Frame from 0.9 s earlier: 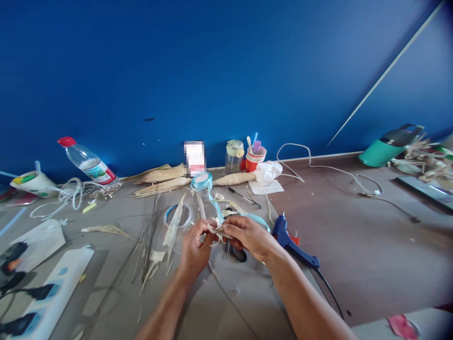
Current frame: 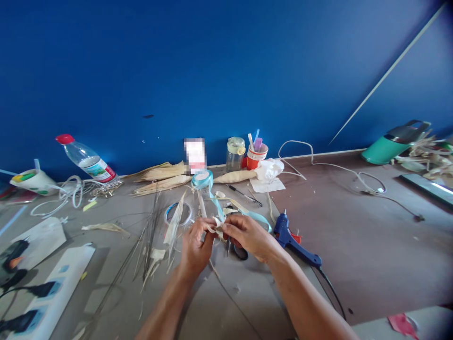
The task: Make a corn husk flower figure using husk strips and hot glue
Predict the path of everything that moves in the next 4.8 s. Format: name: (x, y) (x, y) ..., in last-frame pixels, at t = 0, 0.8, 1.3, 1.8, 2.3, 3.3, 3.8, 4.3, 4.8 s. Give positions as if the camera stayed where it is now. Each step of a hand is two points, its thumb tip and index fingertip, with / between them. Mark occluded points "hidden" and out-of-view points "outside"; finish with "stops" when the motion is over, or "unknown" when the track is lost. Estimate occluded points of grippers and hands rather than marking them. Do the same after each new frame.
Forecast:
thin wooden stick: hidden hidden hidden hidden hidden (249, 250) (251, 248) (254, 245) (266, 234)
left hand: (212, 229)/(215, 234) (213, 230)/(217, 235) (213, 229)/(217, 236) (213, 230)/(217, 238) (210, 229)/(215, 235) (207, 229)/(212, 230) (213, 228)/(215, 220) (214, 225)/(219, 233) (216, 228)/(218, 231)
right hand: (222, 225)/(226, 237) (222, 226)/(227, 239) (222, 226)/(228, 242) (224, 225)/(232, 237) (231, 220)/(236, 236) (229, 211)/(232, 221) (229, 216)/(234, 222) (240, 205)/(235, 212) (236, 220)/(222, 219)

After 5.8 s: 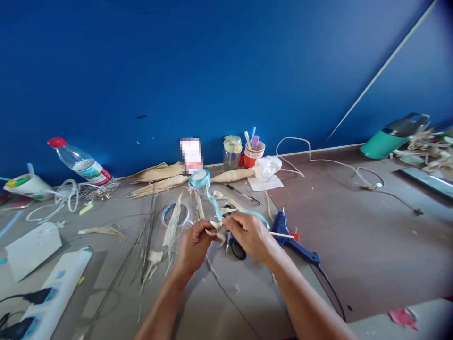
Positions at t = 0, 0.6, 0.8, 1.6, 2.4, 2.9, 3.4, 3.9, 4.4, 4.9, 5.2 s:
corn husk flower: (216, 230) (217, 231) (218, 231) (219, 237) (221, 238) (209, 227) (211, 229) (213, 230) (214, 232) stops
thin wooden stick: (262, 231) (260, 231) (261, 231) (259, 230) (263, 226) (264, 234) (252, 239) hidden hidden hidden hidden
left hand: (215, 230)/(217, 233) (216, 231)/(218, 233) (218, 232)/(219, 236) (216, 236)/(221, 238) (215, 235)/(221, 236) (202, 225)/(205, 222) (205, 228)/(209, 224) (206, 229)/(210, 226) (209, 230)/(213, 229) stops
right hand: (226, 220)/(229, 235) (225, 225)/(224, 234) (226, 226)/(227, 234) (226, 230)/(233, 239) (235, 227)/(239, 237) (231, 220)/(227, 223) (220, 222)/(219, 229) (219, 221)/(226, 235) (220, 221)/(234, 233) (223, 218)/(232, 234) (225, 218)/(235, 234)

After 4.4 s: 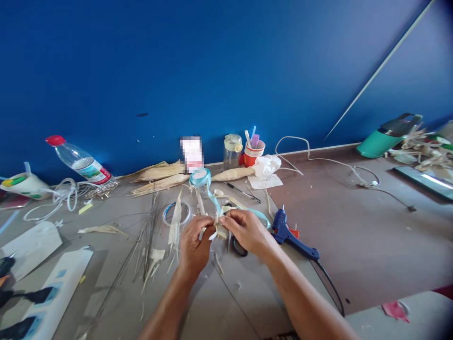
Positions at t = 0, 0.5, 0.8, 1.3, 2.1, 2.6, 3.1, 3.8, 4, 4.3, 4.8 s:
thin wooden stick: hidden hidden hidden (256, 225) hidden hidden hidden (248, 241) (250, 242) (251, 242) (255, 241)
left hand: (211, 227)/(216, 226) (211, 227)/(216, 226) (211, 227)/(216, 225) (207, 225)/(209, 221) (209, 221)/(209, 218) (211, 227)/(215, 224) (213, 226)/(216, 227) (213, 227)/(218, 229) (213, 227)/(217, 228) (214, 227)/(217, 229) (207, 224)/(209, 221)
right hand: (223, 218)/(237, 230) (225, 215)/(235, 231) (227, 215)/(238, 230) (243, 206)/(240, 217) (225, 222)/(217, 224) (221, 213)/(225, 228) (218, 217)/(227, 231) (223, 218)/(230, 231) (225, 217)/(230, 229) (226, 217)/(233, 228) (239, 204)/(236, 212)

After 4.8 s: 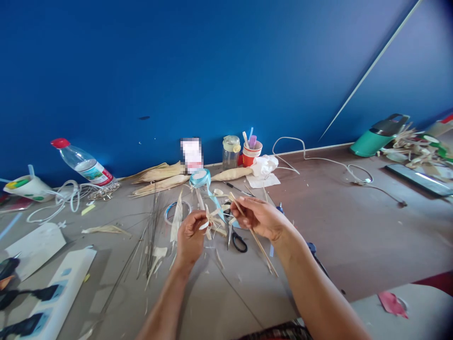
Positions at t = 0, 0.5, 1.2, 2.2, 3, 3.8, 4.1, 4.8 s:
thin wooden stick: (253, 234) hidden hidden (244, 211) hidden (256, 221) (259, 218) (257, 230)
right hand: (238, 200)/(235, 208) (235, 202)/(231, 199) (217, 207)/(221, 211) (243, 203)/(242, 206) (237, 208)/(227, 197) (232, 209)/(220, 203) (231, 211)/(221, 209) (226, 212)/(218, 211)

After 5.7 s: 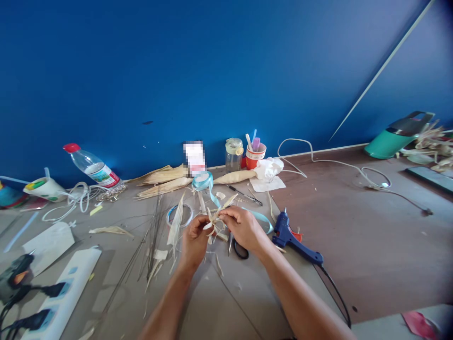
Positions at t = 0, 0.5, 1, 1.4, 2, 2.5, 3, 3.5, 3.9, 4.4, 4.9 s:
corn husk flower: (213, 223) (214, 224) (214, 225) (215, 226) (217, 229) (218, 231) (218, 232) (213, 228) (208, 222) (208, 222) (212, 225)
right hand: (223, 216)/(216, 219) (222, 217)/(219, 228) (221, 220)/(220, 227) (221, 217)/(223, 229) (219, 219)/(223, 228) (220, 223)/(229, 228) (223, 221)/(234, 228) (230, 213)/(239, 222) (234, 206)/(234, 208) (220, 204)/(219, 213) (217, 213)/(221, 218)

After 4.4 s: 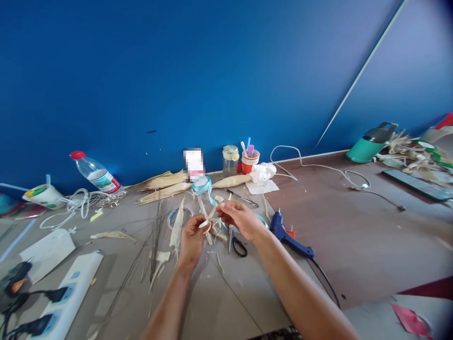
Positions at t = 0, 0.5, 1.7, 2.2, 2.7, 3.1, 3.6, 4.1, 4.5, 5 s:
left hand: (211, 222)/(209, 220) (217, 224)/(214, 222) (216, 225)/(215, 223) (217, 226)/(216, 224) (211, 221)/(210, 220) (210, 222)/(208, 219) (199, 220)/(199, 220) stops
right hand: (221, 204)/(219, 213) (218, 211)/(221, 216) (224, 205)/(221, 217) (217, 213)/(220, 218) (215, 221)/(218, 224) (213, 222)/(216, 225) (211, 219)/(213, 227) (209, 220)/(211, 230) (205, 226)/(209, 233) (212, 221)/(215, 231)

